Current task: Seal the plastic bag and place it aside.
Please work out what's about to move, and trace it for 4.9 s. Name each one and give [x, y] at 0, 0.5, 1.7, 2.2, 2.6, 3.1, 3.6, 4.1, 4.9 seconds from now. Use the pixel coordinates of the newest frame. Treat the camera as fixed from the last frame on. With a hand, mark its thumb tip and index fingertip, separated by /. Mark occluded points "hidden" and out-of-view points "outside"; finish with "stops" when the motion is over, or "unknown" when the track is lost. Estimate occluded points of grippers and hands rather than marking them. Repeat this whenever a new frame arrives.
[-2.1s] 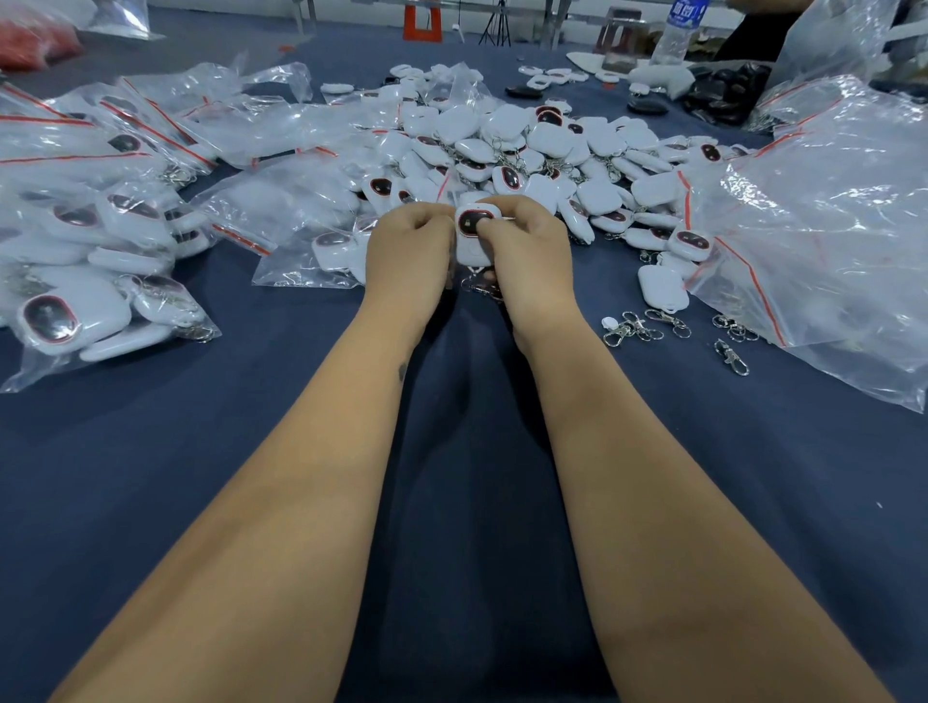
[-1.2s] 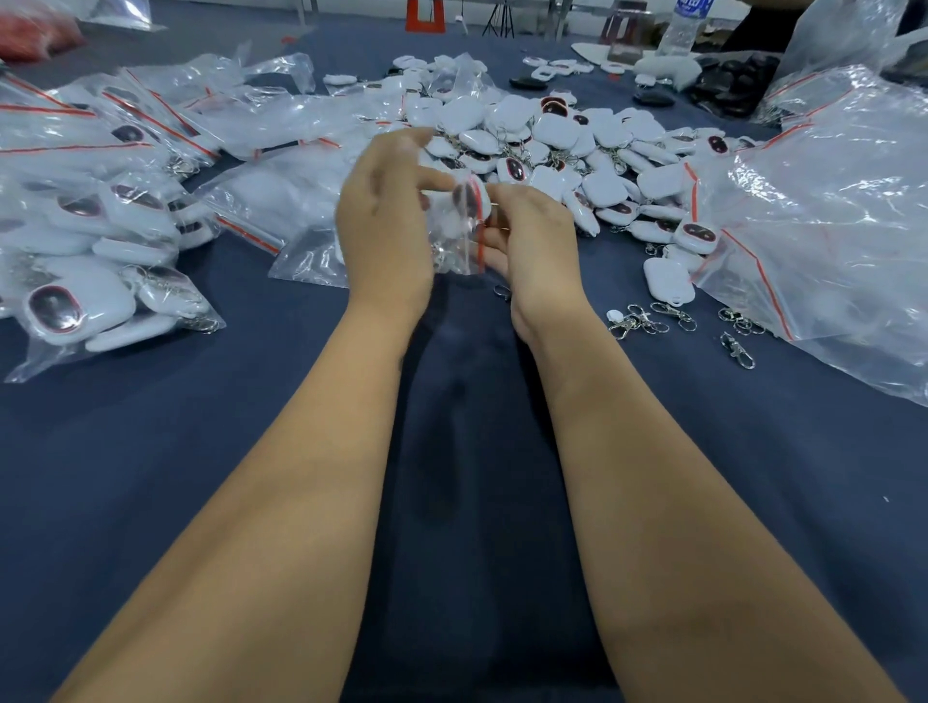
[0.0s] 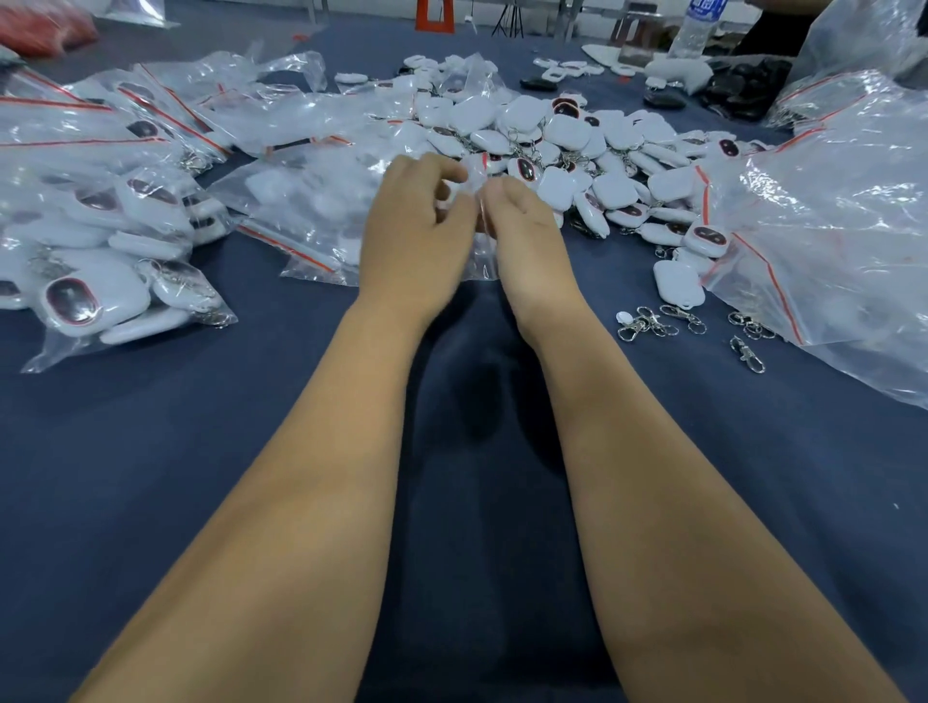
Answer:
clear zip bag with red seal: [442, 239] [414, 206] [410, 229] [384, 248] [360, 254] [366, 249] stops
white keychain fob: hidden [535, 207] [519, 206] [513, 169] [480, 202] [479, 210] [484, 218] stops
left hand: [459, 186]/[465, 180] [383, 185]/[406, 190] [446, 219]/[459, 193] [458, 236]/[475, 210] [437, 245]/[460, 225] [446, 221]/[451, 230] [453, 221]/[469, 220] [461, 212]/[451, 231] [465, 218]/[469, 233]
right hand: [488, 183]/[466, 215] [537, 234]/[537, 189] [510, 204]/[513, 200] [490, 182]/[488, 189] [471, 223]/[456, 206] [479, 235]/[474, 232] [476, 213]/[470, 222] [478, 214]/[466, 209] [480, 216]/[459, 200]

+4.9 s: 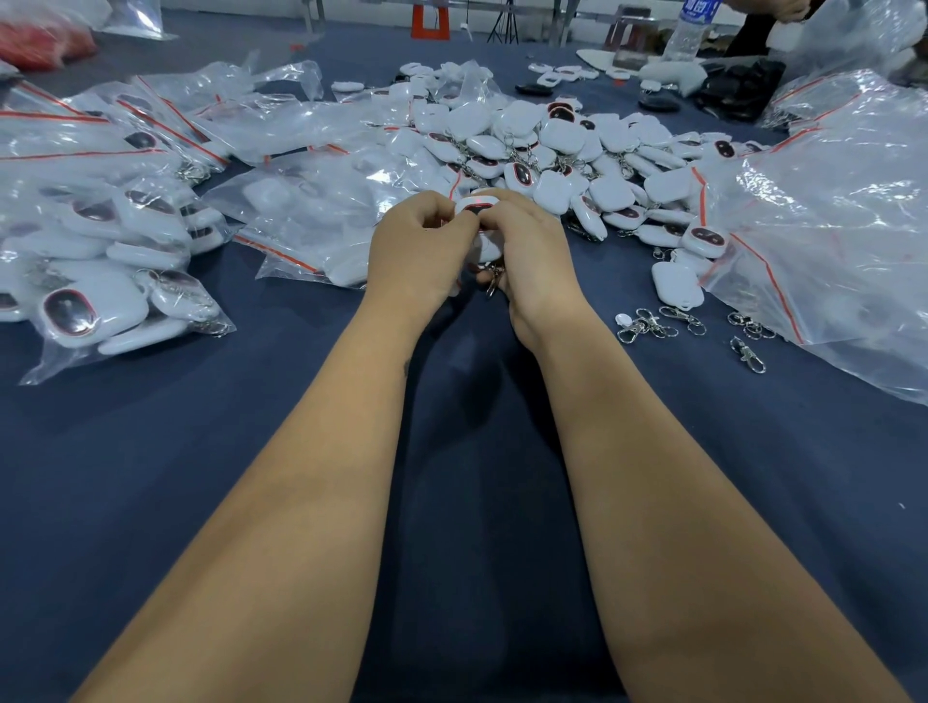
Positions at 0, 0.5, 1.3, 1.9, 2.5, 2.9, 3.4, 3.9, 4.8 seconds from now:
clear zip bag with red seal: [365, 255] [365, 255] [371, 247] [367, 244] [348, 242] [339, 251] stops
white keychain fob: [481, 223] [475, 203] [479, 211] hidden hidden hidden hidden hidden hidden
left hand: [463, 223]/[466, 238] [461, 206]/[456, 230] [473, 239]/[450, 163] [436, 204]/[454, 170] [413, 208]/[447, 178] [412, 247]/[424, 229] [420, 240]/[441, 218] [439, 251]/[452, 232] [421, 259]/[432, 245]
right hand: [477, 220]/[456, 205] [493, 242]/[493, 201] [512, 209]/[511, 202] [468, 246]/[437, 212] [474, 256]/[466, 206] [475, 260]/[484, 278] [486, 262]/[501, 248] [469, 252]/[488, 239] [455, 258]/[468, 232]

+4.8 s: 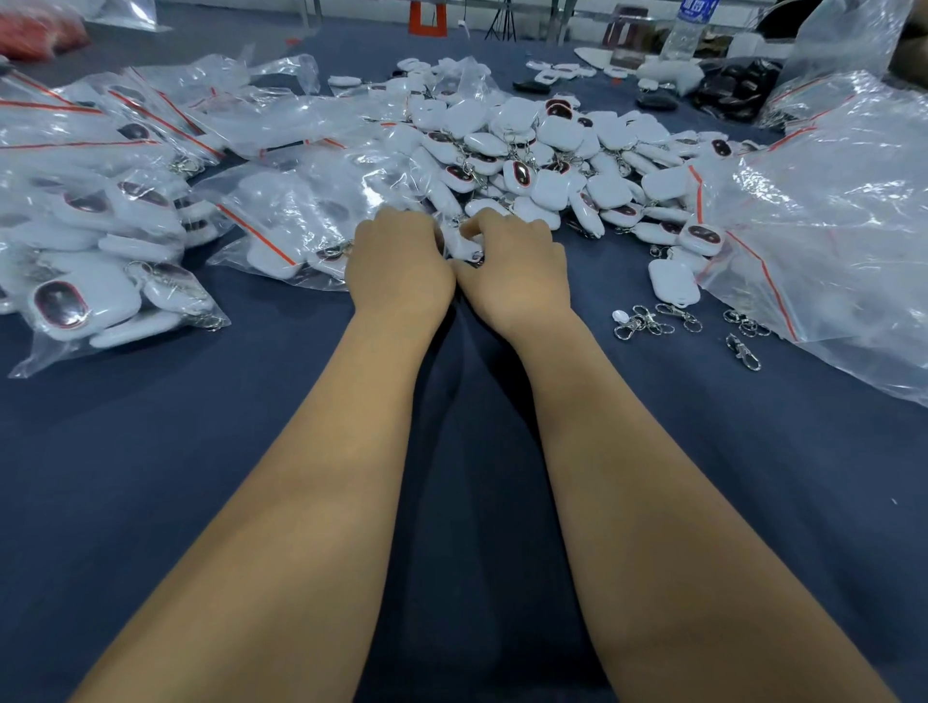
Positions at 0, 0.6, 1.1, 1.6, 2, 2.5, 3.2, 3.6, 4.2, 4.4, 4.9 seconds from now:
clear zip bag with red seal: [331, 244] [335, 246] [337, 246] [342, 244] [344, 245] [343, 245] [345, 244] [341, 242] [338, 240] [340, 240] [379, 188]
white keychain fob: [464, 245] [479, 199] [468, 210] [474, 212] [474, 216] [475, 218] [474, 219] [496, 195] [483, 195] [459, 202] hidden
left hand: [418, 254]/[429, 240] [441, 214]/[432, 260] [438, 210]/[457, 220] [442, 213]/[451, 239] [456, 211]/[458, 239] [461, 208]/[461, 236] [463, 210]/[465, 226] [423, 211]/[443, 185] [418, 201]/[425, 165] [428, 194]/[442, 160] [342, 164]/[358, 137]
right hand: [452, 254]/[465, 228] [513, 191]/[502, 196] [471, 234]/[460, 212] [476, 234]/[477, 231] [473, 226]/[460, 213] [479, 218]/[463, 205] [469, 217]/[455, 208] [493, 193]/[496, 184] [487, 202]/[507, 183] [460, 209]/[478, 202] [519, 230]/[505, 192]

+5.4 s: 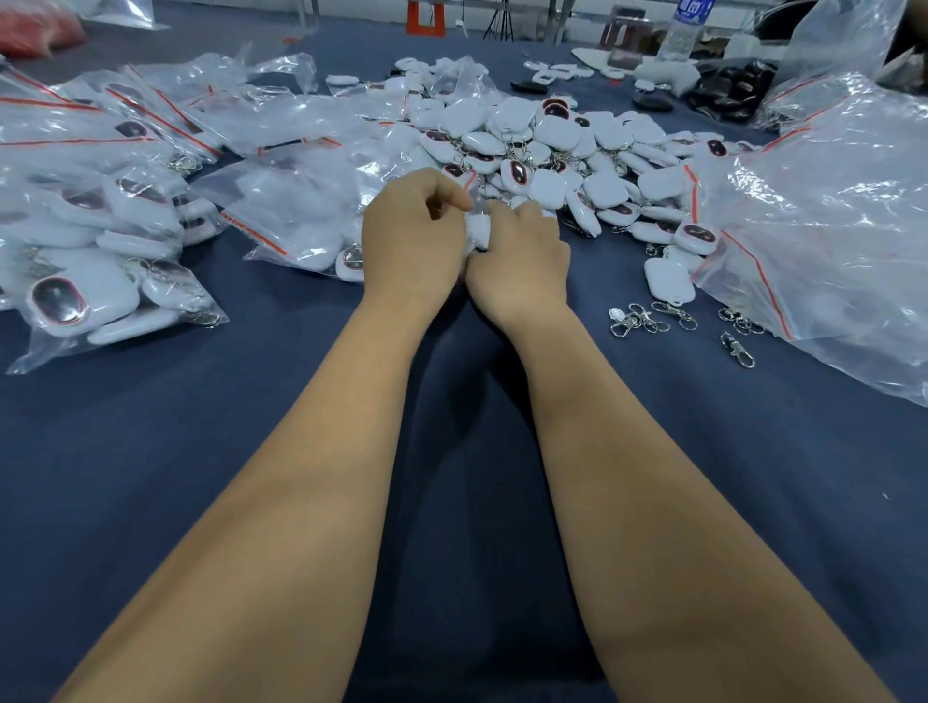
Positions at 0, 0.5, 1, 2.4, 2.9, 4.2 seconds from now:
white keychain fob: [480, 229] [506, 216] [510, 186] [474, 217] stops
left hand: [439, 219]/[473, 206] [426, 247]/[453, 241] [434, 234]/[460, 215] [458, 214]/[462, 234] [459, 215]/[467, 223] [459, 213]/[456, 229]
right hand: [477, 247]/[487, 203] [488, 207]/[503, 205] [479, 193]/[509, 206] [465, 232]/[456, 219] [476, 218]/[464, 206] [475, 229]/[457, 227]

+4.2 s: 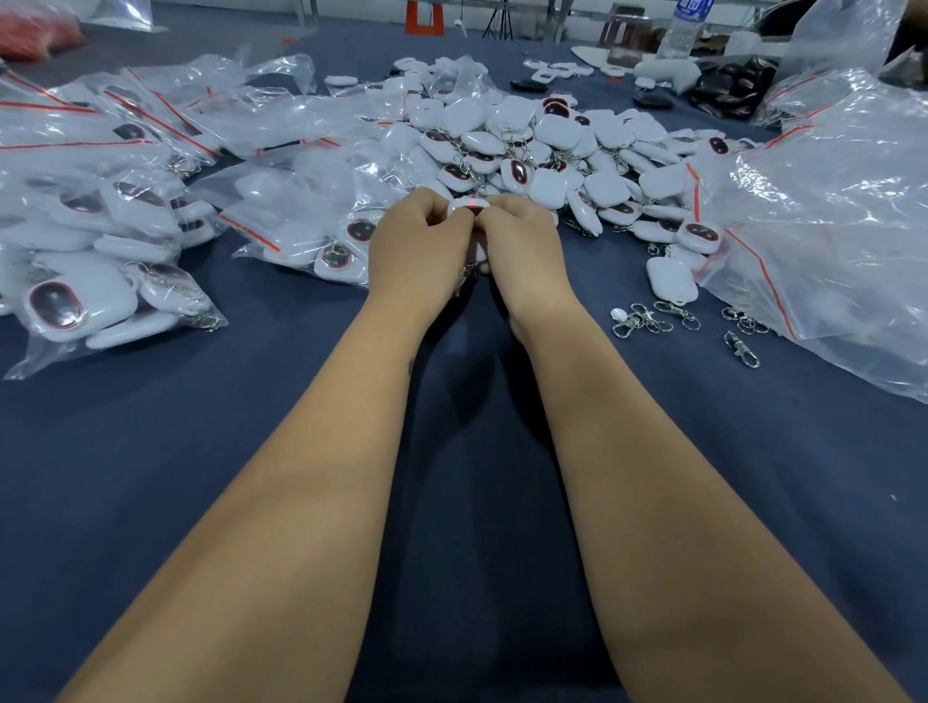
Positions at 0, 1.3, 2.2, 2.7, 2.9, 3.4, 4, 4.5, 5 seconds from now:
clear zip bag with red seal: [360, 241] [374, 238] [413, 174] [383, 140] [299, 212] [303, 231] stops
white keychain fob: hidden hidden hidden hidden [524, 168] [521, 199] [481, 207] [459, 204] [463, 212]
left hand: [459, 213]/[456, 229] [436, 177]/[452, 157] [439, 128]/[449, 151] [370, 110]/[379, 122] [390, 248]/[395, 251] [487, 224]/[504, 197] [437, 200]/[455, 183] [448, 194]/[465, 175] [455, 194]/[478, 195]
right hand: [475, 230]/[457, 228] [456, 228]/[433, 214] [483, 101]/[440, 85] [447, 128]/[424, 135] [544, 200]/[520, 169] [551, 216]/[539, 203] [458, 229]/[458, 216] [452, 228]/[433, 228] [458, 219]/[443, 217]

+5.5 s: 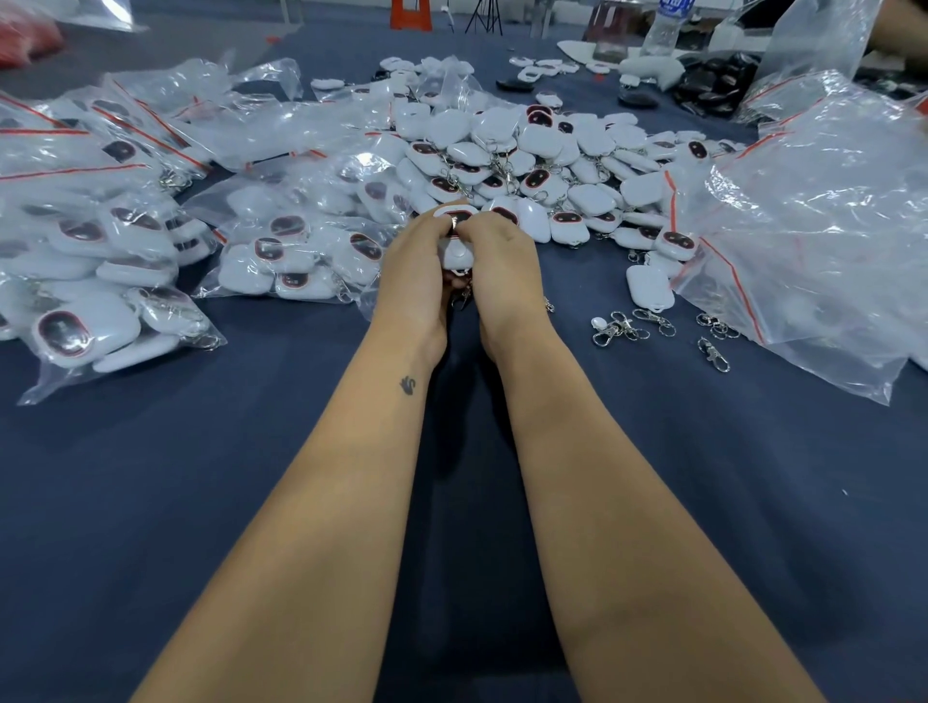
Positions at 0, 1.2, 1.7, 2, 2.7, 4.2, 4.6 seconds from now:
clear zip bag with red seal: [296, 261] [296, 261] [297, 262] [303, 260] [303, 258] [310, 273] [314, 275]
white keychain fob: [457, 238] [459, 234] [500, 211] [485, 203] [431, 221] hidden hidden
white keychain fob: hidden hidden hidden hidden hidden [505, 188] [452, 217]
left hand: [454, 220]/[472, 209] [458, 222]/[471, 221] [416, 248]/[399, 226] [397, 245]/[400, 221] [416, 215]/[412, 185] [402, 254]/[422, 238] [421, 257]/[441, 269]
right hand: [457, 234]/[451, 246] [453, 230]/[460, 241] [502, 211]/[507, 225] [477, 218]/[483, 209] [421, 247]/[391, 265] [523, 179]/[510, 192] [457, 229]/[452, 231]

